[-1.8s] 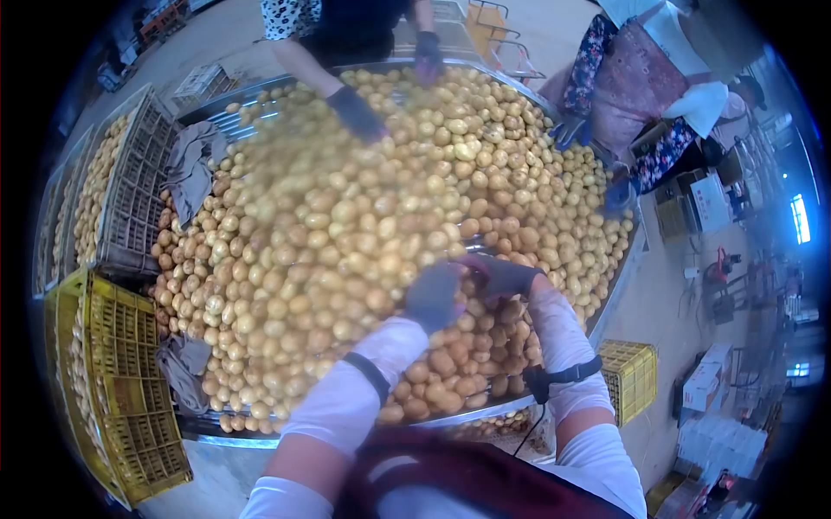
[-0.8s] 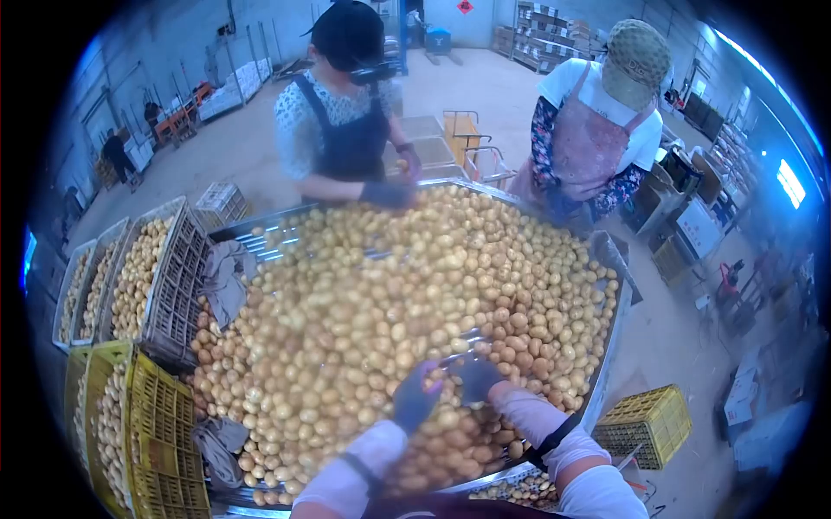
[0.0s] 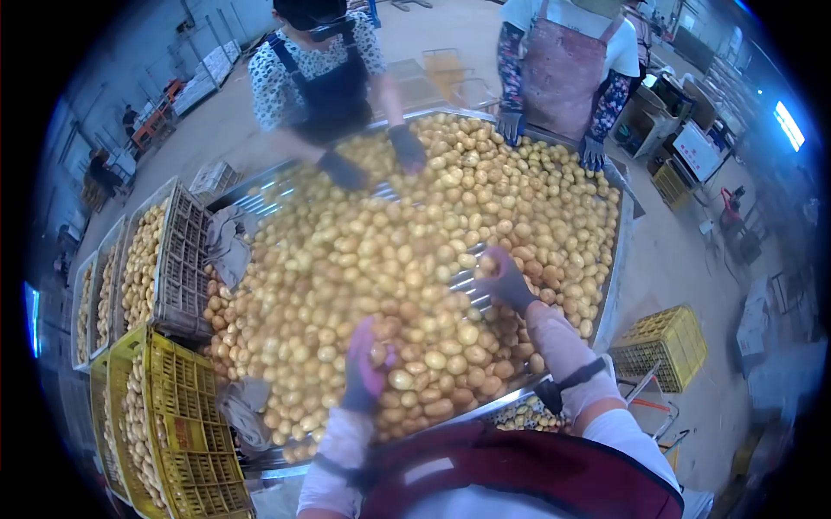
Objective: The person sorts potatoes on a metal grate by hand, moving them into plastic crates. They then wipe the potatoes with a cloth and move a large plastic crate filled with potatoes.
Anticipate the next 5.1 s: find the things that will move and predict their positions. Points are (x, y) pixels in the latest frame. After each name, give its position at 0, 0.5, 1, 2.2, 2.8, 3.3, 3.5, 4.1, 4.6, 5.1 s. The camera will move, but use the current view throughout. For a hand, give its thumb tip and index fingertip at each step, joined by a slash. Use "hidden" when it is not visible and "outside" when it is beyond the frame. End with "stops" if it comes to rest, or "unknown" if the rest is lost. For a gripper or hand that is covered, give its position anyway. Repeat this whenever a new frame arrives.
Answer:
handful of yellow potatoes: (382, 348) (526, 383) (578, 515) hidden hidden hidden hidden hidden hidden hidden
left hand: (384, 339)/(374, 318) (519, 376)/(523, 353) (581, 478)/(588, 460) (400, 356)/(401, 335) (402, 358)/(401, 336) (401, 361)/(399, 340) (403, 360)/(403, 339) (404, 361)/(405, 340) (399, 356)/(400, 338) (403, 358)/(399, 336)
right hand: (481, 283)/(470, 265) (556, 384)/(537, 366) outside/(591, 509) (544, 240)/(557, 222) (493, 306)/(496, 288) (501, 320)/(502, 311) (479, 351)/(476, 339) (642, 389)/(639, 388) (539, 336)/(540, 325) (410, 247)/(423, 235)

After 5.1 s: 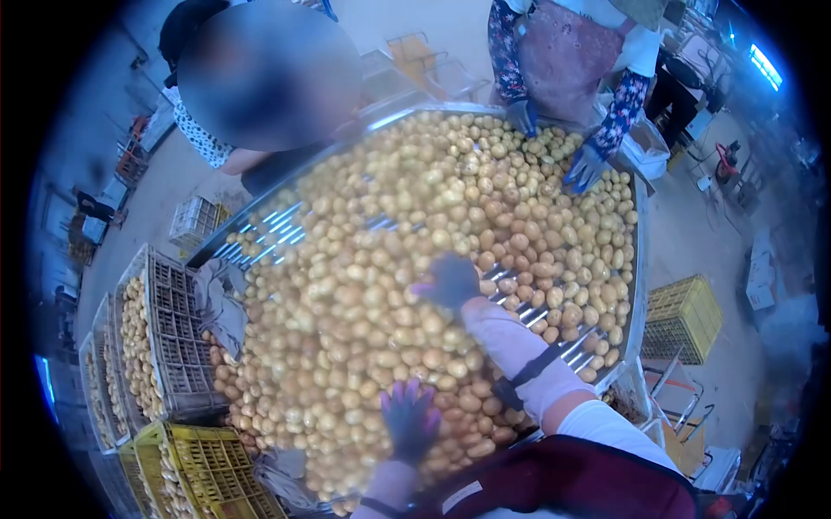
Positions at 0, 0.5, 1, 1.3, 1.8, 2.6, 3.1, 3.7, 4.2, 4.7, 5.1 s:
yellow potato: hidden (480, 328) (671, 397) hidden hidden hidden hidden hidden hidden hidden hidden
yellow potato: hidden hidden hidden hidden hidden (513, 320) (685, 455) hidden hidden hidden hidden
left hand: (437, 412)/(429, 392) (439, 415)/(431, 397) (439, 410)/(432, 392) (439, 412)/(433, 394) (436, 409)/(423, 388) (436, 411)/(428, 394) (433, 405)/(425, 389) (436, 411)/(432, 393) (435, 408)/(424, 389) (435, 407)/(427, 390) (440, 424)/(449, 394)
right hand: (421, 288)/(434, 271) (475, 340)/(480, 314) (680, 390)/(681, 390) (599, 364)/(612, 346) (518, 293)/(529, 264) (506, 328)/(517, 305) (685, 453)/(685, 448) (555, 336)/(578, 314) (487, 290)/(489, 268) (494, 332)/(499, 317) (464, 412)/(472, 376)

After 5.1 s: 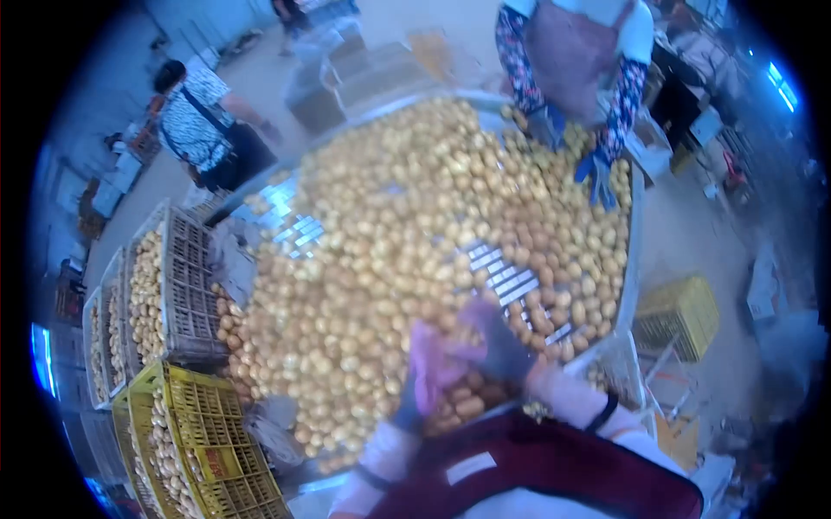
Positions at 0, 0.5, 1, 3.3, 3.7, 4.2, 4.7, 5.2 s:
handful of yellow potatoes: hidden hidden hidden (492, 366) (541, 376) (623, 470) hidden hidden
yellow potato: hidden hidden hidden hidden hidden (523, 376) (566, 414) hidden
left hand: (429, 354)/(441, 332) (400, 372)/(393, 360) (397, 366)/(391, 355) (498, 372)/(483, 337) (547, 382)/(537, 346) (528, 393)/(525, 360) (542, 432)/(548, 390) (400, 400)/(390, 374)
right hand: (453, 351)/(463, 316) (515, 311)/(511, 290) (479, 296)/(474, 273) (487, 388)/(478, 362) (551, 367)/(521, 356) (631, 471)/(622, 456) (578, 422)/(574, 405) (479, 402)/(475, 379)

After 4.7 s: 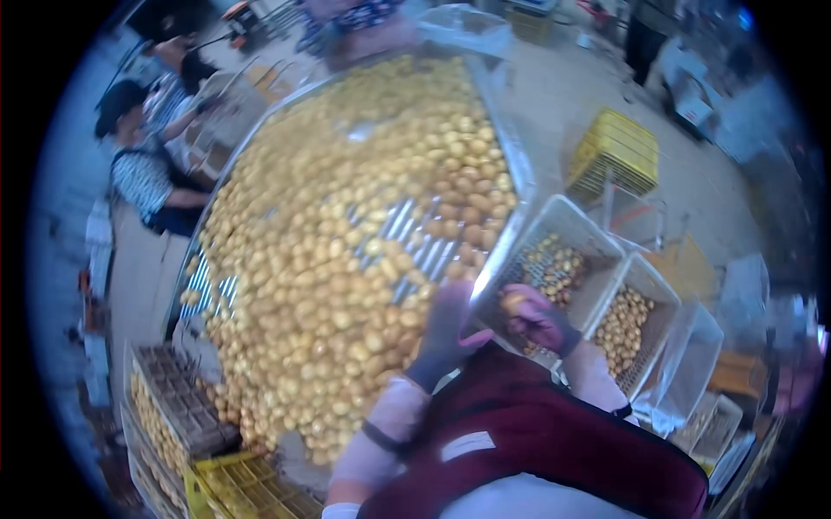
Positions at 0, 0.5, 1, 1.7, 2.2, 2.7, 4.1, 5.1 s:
handful of yellow potatoes: hidden hidden hidden hidden (376, 339) (322, 343) (317, 378) (450, 282)
left hand: (484, 333)/(462, 290) (361, 377)/(335, 360) (347, 355)/(334, 343) (351, 336)/(350, 335) (357, 333)/(353, 323) (298, 359)/(311, 329) (294, 382)/(310, 358) (439, 318)/(396, 280)
right hand: (528, 304)/(516, 290) (414, 339)/(397, 320) (380, 248)/(372, 236) (353, 324)/(356, 318) (358, 332)/(353, 322) (337, 343)/(319, 314) (353, 305)/(340, 301) (460, 260)/(433, 260)

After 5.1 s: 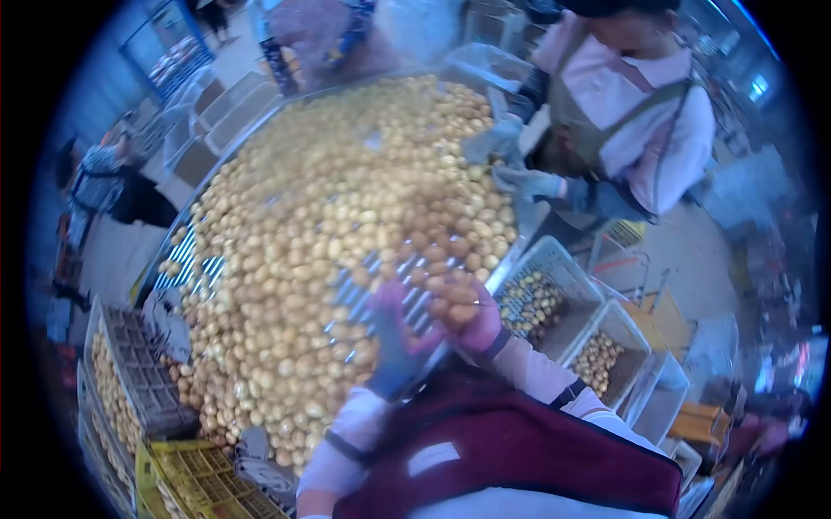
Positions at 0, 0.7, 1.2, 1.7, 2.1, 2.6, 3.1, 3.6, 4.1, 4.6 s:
handful of yellow potatoes: (456, 300) (594, 397) hidden hidden hidden hidden hidden hidden hidden hidden
handful of yellow potatoes: hidden hidden hidden hidden hidden hidden hidden hidden (360, 299) (381, 322)
left hand: (437, 333)/(402, 291) (329, 364)/(301, 344) (364, 381)/(334, 351) (393, 311)/(374, 285) (267, 294)/(255, 282) (356, 327)/(349, 317) (303, 299)/(298, 292) (311, 285)/(312, 282) (328, 321)/(316, 305) (376, 318)/(349, 299)
right hand: (467, 281)/(443, 276) (619, 387)/(616, 382) (381, 343)/(366, 313) (369, 218)/(359, 183) (291, 280)/(277, 270) (352, 217)/(346, 209) (299, 278)/(301, 279) (337, 294)/(337, 286) (355, 287)/(337, 294) (380, 308)/(353, 309)

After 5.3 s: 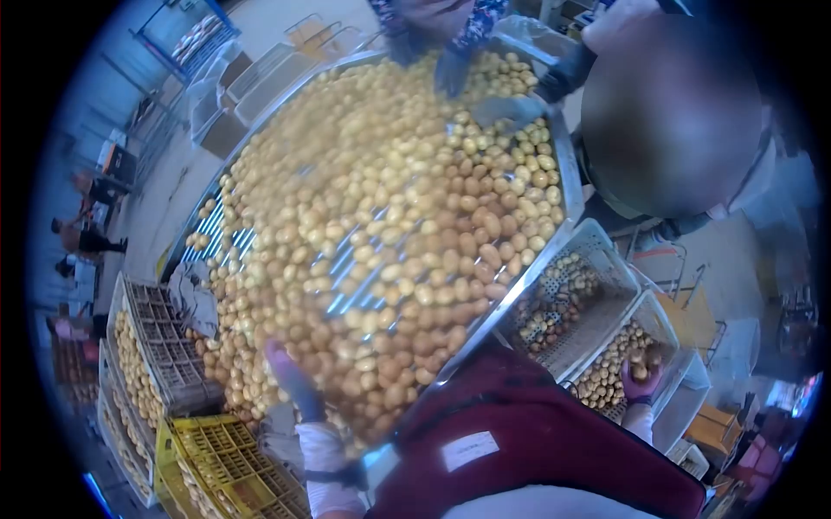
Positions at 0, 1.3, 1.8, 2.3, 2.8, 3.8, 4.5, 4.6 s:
handful of yellow potatoes: hidden hidden (404, 314) (409, 298) (424, 304) hidden hidden hidden
left hand: (279, 352)/(270, 339) (332, 322)/(320, 300) (344, 318)/(338, 302) (357, 324)/(344, 310) (436, 325)/(421, 295) (348, 370)/(313, 355) (282, 283)/(270, 279) (270, 291)/(252, 284)
right hand: (648, 359)/(658, 354) (396, 332)/(390, 311) (406, 323)/(399, 307) (405, 300)/(395, 294) (427, 277)/(406, 275) (471, 293)/(473, 270) (405, 131)/(399, 112) (358, 151)/(348, 137)

